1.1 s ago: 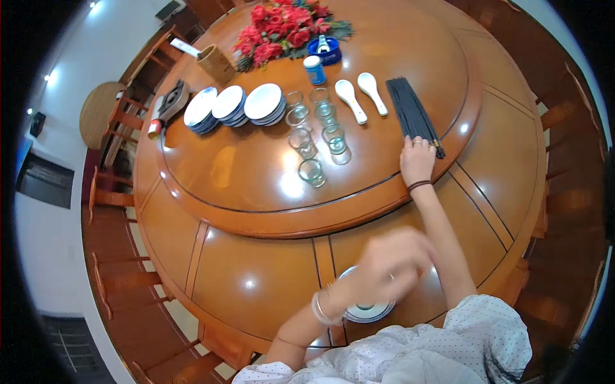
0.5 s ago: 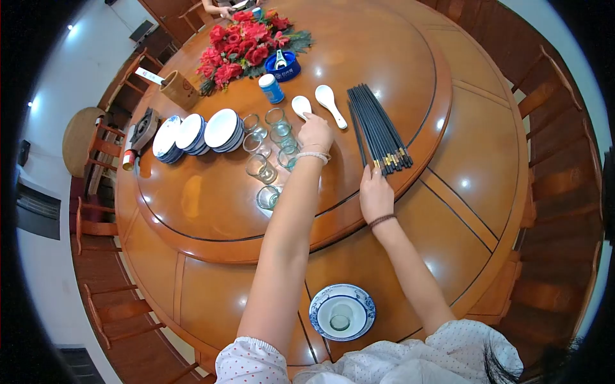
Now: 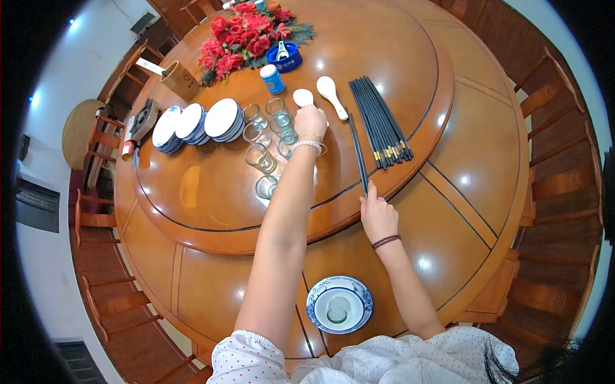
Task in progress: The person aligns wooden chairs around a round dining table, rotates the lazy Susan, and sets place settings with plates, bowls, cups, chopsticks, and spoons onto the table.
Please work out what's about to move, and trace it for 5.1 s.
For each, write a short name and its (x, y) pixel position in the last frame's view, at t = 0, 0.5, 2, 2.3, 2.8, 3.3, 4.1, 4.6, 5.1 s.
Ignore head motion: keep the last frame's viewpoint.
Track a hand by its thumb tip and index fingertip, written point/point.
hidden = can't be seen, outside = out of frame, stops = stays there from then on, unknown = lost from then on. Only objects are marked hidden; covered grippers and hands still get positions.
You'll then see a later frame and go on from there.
pair of black chopsticks: (358, 156) (352, 188) (359, 298) (358, 297) (351, 300) stops
white ceramic spoon: (305, 101) (315, 210) (327, 322) (325, 323) (317, 323) (310, 323) stops
blue and white floral plate: (166, 127) (166, 127) (166, 127) (166, 127) (166, 127) (166, 127) (165, 130) (157, 136) (186, 261)
white bowl with blue rim: (189, 121) (189, 121) (189, 121) (189, 121) (189, 121) (189, 121) (189, 121) (189, 121) (198, 210)
left hand: (319, 109)/(314, 116) (317, 239)/(304, 220) (331, 340)/(326, 331) (331, 339)/(330, 329) (256, 345)/(242, 325) (149, 267)/(144, 258) (156, 144)/(159, 144) (149, 150)/(151, 147) (176, 281)/(174, 267)
right hand: (366, 199)/(373, 184) (373, 235)/(375, 217) (366, 337)/(372, 322) (368, 336)/(374, 321) (273, 336)/(278, 326) (177, 217)/(181, 206) (178, 172)/(188, 163) (182, 139)/(186, 134) (153, 203)/(152, 200)

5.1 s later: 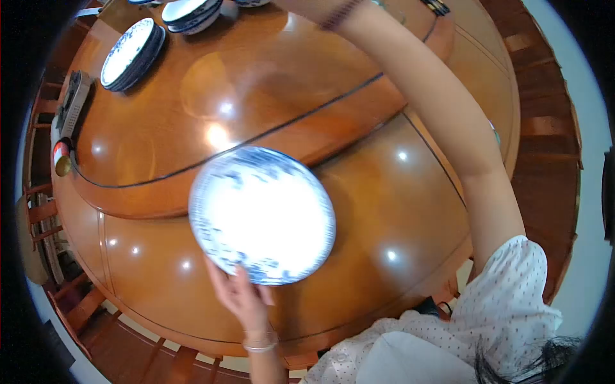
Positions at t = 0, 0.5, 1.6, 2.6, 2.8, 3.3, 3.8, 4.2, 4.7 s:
blue and white floral plate: (261, 215) (368, 246) stops
white bowl with blue rim: (274, 69) (412, 225) (382, 246) (376, 247) stops
clear drinking glass: (377, 23) (377, 23) (377, 23) (366, 28) (367, 27) (414, 72) (393, 254) (375, 238) (383, 242)
white ceramic spoon: outside outside outside outside outside outside (443, 232) (437, 258) (374, 287)
left hand: (263, 275)/(234, 254) (354, 275)/(329, 255) (325, 250)/(299, 228) (390, 22)/(353, 17) (390, 21)/(355, 17) (438, 77)/(404, 48) (410, 270)/(390, 265) (395, 256)/(393, 229) (367, 273)/(341, 263)
right hand: outside (427, 259)/(428, 250) (415, 276)/(411, 267) outside outside outside (469, 254)/(455, 250) (459, 279)/(442, 278) (396, 304)/(387, 310)

